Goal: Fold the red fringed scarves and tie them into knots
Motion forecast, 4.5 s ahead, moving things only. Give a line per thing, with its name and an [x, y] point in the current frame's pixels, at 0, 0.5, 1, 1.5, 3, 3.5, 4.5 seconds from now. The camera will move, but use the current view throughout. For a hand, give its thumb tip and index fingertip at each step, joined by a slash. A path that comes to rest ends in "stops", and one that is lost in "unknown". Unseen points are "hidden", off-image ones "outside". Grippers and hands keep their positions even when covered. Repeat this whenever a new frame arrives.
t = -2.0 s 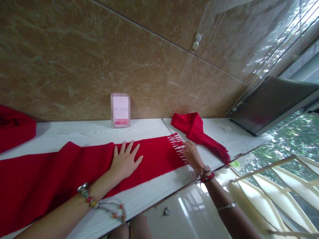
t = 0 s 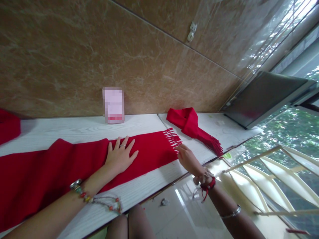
long red fringed scarf: [87, 164] [87, 164] [87, 164] [87, 164] [87, 164] [84, 163] [69, 170]
right hand: [181, 153]/[172, 151] [182, 156]/[175, 156] [182, 157]/[174, 156] [182, 156]/[176, 158] [187, 153]/[181, 154] [149, 150]/[147, 140] [163, 135]/[163, 130]

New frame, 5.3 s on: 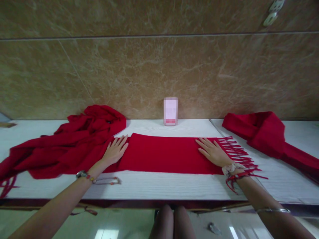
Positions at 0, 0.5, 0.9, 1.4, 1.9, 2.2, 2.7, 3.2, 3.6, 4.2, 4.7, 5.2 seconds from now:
long red fringed scarf: [132, 154] [130, 157] [131, 157] [135, 156] [136, 156] [136, 155] [139, 155] [139, 155] [134, 158] [134, 159] [135, 158] [138, 157]
left hand: [125, 145]/[126, 137] [125, 145]/[129, 139] [151, 149]/[154, 141] [163, 144]/[165, 137] [162, 145]/[165, 137] [161, 145]/[163, 138] [163, 146]/[166, 138] [167, 155]/[169, 145] [164, 149]/[168, 141] [163, 141]/[163, 141] [164, 139]/[166, 139] [169, 135]/[169, 133]
right hand: [198, 149]/[193, 142] [200, 149]/[195, 141] [205, 148]/[201, 140] [177, 154]/[175, 143] [208, 145]/[207, 136] [179, 150]/[177, 141] [202, 145]/[201, 136] [231, 157]/[225, 148] [192, 162]/[187, 152] [173, 172]/[170, 171] [171, 172]/[168, 171] [173, 170]/[167, 166]

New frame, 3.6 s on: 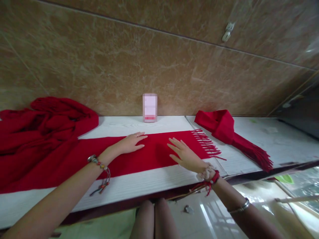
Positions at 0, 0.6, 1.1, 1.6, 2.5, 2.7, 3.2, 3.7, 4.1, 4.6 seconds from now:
long red fringed scarf: [110, 158] [109, 159] [111, 158] [114, 157] [140, 152] [141, 151] [140, 152] [136, 153] [135, 156] [127, 157]
left hand: [143, 145]/[147, 137] [143, 138]/[143, 138] [144, 135]/[145, 135] [148, 131]/[149, 130] [191, 123]/[193, 123] [191, 129]/[192, 129] [190, 130]/[192, 127] [193, 143]/[193, 136] [184, 137]/[182, 131] [180, 140]/[180, 133]
right hand: [170, 155]/[166, 146] [152, 167]/[149, 167] [150, 167]/[148, 166] [153, 164]/[147, 161] [215, 149]/[206, 143] [215, 151]/[206, 146] [211, 156]/[200, 149] [212, 157]/[199, 153] [196, 133]/[192, 130] [189, 138]/[186, 133]

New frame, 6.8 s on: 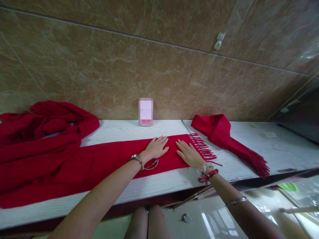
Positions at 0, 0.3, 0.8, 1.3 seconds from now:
long red fringed scarf: [114, 162] [112, 161] [107, 165] [105, 168]
left hand: [168, 148]/[168, 140] [166, 147]/[167, 139] [127, 152]/[131, 143] [119, 159]/[125, 148]
right hand: [177, 152]/[175, 143] [184, 147]/[184, 140] [147, 151]/[147, 142] [148, 152]/[147, 143]

